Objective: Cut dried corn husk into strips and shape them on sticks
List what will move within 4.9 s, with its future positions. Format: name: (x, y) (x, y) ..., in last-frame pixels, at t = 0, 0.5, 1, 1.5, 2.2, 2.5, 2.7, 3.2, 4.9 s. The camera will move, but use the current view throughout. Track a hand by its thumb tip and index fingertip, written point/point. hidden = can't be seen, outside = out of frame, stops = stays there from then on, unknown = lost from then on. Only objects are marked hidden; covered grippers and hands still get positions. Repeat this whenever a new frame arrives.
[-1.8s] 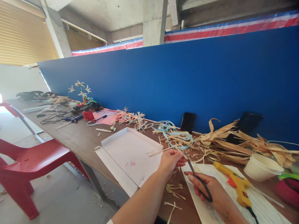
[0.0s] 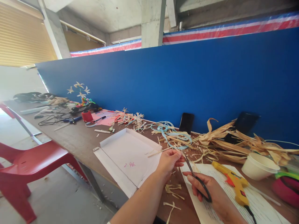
black-handled scissors: (194, 175) (203, 169) (210, 169) (209, 169) (201, 171) (196, 174) (196, 174) (196, 174) (219, 169)
small corn husk flower piece: (184, 156) (186, 158) (196, 168) (195, 168) (189, 164) (186, 158) (186, 158) (186, 157) (187, 162)
left hand: (183, 151)/(181, 156) (183, 152)/(179, 154) (196, 166)/(188, 163) (195, 171)/(192, 171) (190, 162)/(187, 163) (188, 157)/(185, 159) (188, 158)/(186, 158) (188, 158)/(186, 158) (188, 160)/(186, 160)
right hand: (188, 174)/(183, 176) (195, 168)/(191, 163) (198, 167)/(199, 157) (197, 170)/(200, 157) (193, 170)/(190, 165) (189, 172)/(184, 172) (189, 172)/(185, 172) (189, 172)/(185, 172) (205, 165)/(206, 158)

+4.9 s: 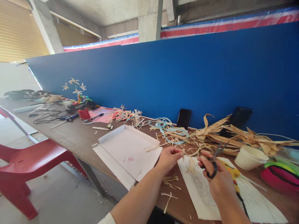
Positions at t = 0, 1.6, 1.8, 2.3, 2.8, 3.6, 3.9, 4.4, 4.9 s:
black-handled scissors: (213, 161) (217, 161) (211, 161) (197, 164) (196, 164) (200, 162) (199, 162) (196, 164) (193, 165)
small corn husk flower piece: (184, 156) (194, 156) (193, 158) (188, 149) (188, 150) (186, 149) (185, 151) (182, 149) (184, 147)
left hand: (185, 154)/(182, 154) (195, 159)/(192, 157) (194, 158)/(191, 157) (189, 152)/(188, 152) (189, 152)/(189, 152) (187, 150)/(184, 151) (184, 147)/(180, 148) (182, 147)/(178, 147) (182, 146)/(182, 148)
right hand: (201, 157)/(202, 151) (206, 158)/(205, 153) (200, 160)/(200, 154) (190, 163)/(186, 162) (189, 162)/(186, 164) (193, 161)/(190, 160) (192, 161)/(189, 160) (189, 162)/(185, 161) (186, 164)/(182, 161)

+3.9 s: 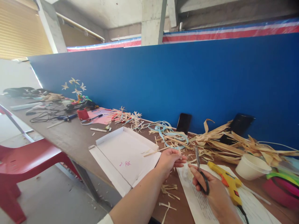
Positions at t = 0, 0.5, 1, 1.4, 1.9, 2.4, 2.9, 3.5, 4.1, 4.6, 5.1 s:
black-handled scissors: (199, 170) (196, 172) (193, 173) (193, 174) (193, 173) (198, 171) (208, 169) (207, 169) (199, 172) (195, 173) (194, 173)
small corn husk flower piece: (185, 157) (181, 156) (184, 153) (185, 155) (186, 156) (185, 162) (195, 170) (194, 169) (188, 159) stops
left hand: (184, 154)/(180, 154) (181, 153)/(178, 153) (182, 153)/(182, 154) (185, 155)/(183, 157) (187, 158)/(184, 159) (187, 157)/(184, 159) (196, 171)/(189, 166) (192, 170)/(193, 172) (187, 157)/(187, 157) stops
right hand: (191, 169)/(189, 167) (189, 170)/(185, 168) (186, 172)/(181, 168) (185, 171)/(181, 169) (186, 171)/(183, 170) (189, 169)/(187, 166) (196, 168)/(198, 158) (194, 171)/(197, 157) (192, 170)/(186, 165) (187, 171)/(184, 173) (187, 171)/(185, 174)

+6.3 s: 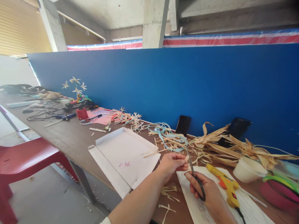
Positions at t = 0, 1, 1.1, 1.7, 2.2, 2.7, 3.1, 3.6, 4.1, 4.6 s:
black-handled scissors: (194, 175) (207, 172) (207, 171) (208, 173) (207, 173) (193, 176) stops
small corn husk flower piece: (187, 159) (195, 173) (194, 172) (193, 170) (193, 169) (185, 157) stops
left hand: (188, 160)/(186, 159) (198, 174)/(192, 173) (197, 173)/(191, 173) (192, 173)/(193, 173) (192, 173)/(190, 171) (187, 160)/(183, 161) stops
right hand: (185, 174)/(186, 180) (195, 171)/(198, 162) (195, 171)/(198, 162) (195, 172)/(198, 161) (195, 172)/(198, 162) (186, 174)/(182, 174) (185, 174)/(182, 175) (185, 174)/(182, 176) (184, 175)/(182, 177) (186, 174)/(182, 174)

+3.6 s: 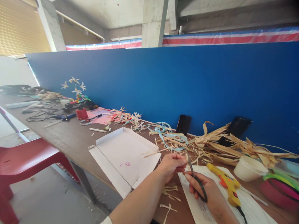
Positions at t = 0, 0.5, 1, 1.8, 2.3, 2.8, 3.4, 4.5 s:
black-handled scissors: (193, 175) (193, 175) (194, 174) (194, 176) (194, 176) (198, 172) (203, 173) (201, 172)
small corn husk flower piece: (186, 158) (186, 158) (186, 158) (185, 159) (186, 159) (186, 159) (193, 168) (187, 170)
left hand: (188, 160)/(185, 161) (189, 161)/(185, 161) (189, 160)/(184, 160) (190, 160)/(185, 160) (188, 160)/(185, 160) (188, 160)/(185, 160) (194, 170)/(191, 169) (192, 165)/(187, 166)
right hand: (186, 173)/(183, 175) (185, 174)/(183, 176) (187, 173)/(183, 173) (186, 174)/(184, 177) (186, 174)/(184, 178) (191, 171)/(187, 170) (191, 174)/(193, 163) (191, 172)/(190, 166)

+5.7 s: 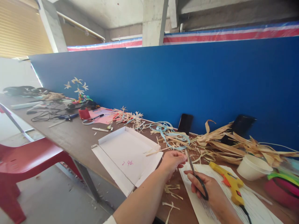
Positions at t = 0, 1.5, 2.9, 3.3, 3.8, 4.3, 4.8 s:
black-handled scissors: (194, 174) (195, 173) (213, 171) (214, 170) (202, 171) (198, 172) (198, 172)
small corn husk flower piece: (186, 156) (186, 156) (198, 168) (198, 169) (191, 164) (189, 159) (189, 160)
left hand: (188, 156)/(185, 158) (190, 157)/(186, 159) (197, 174)/(195, 173) (199, 175)/(195, 172) (192, 160)/(188, 161) stops
right hand: (187, 173)/(184, 173) (188, 172)/(185, 174) (199, 169)/(202, 159) (201, 168)/(203, 161) (196, 169)/(191, 170) (191, 170)/(187, 172) (191, 170)/(187, 172)

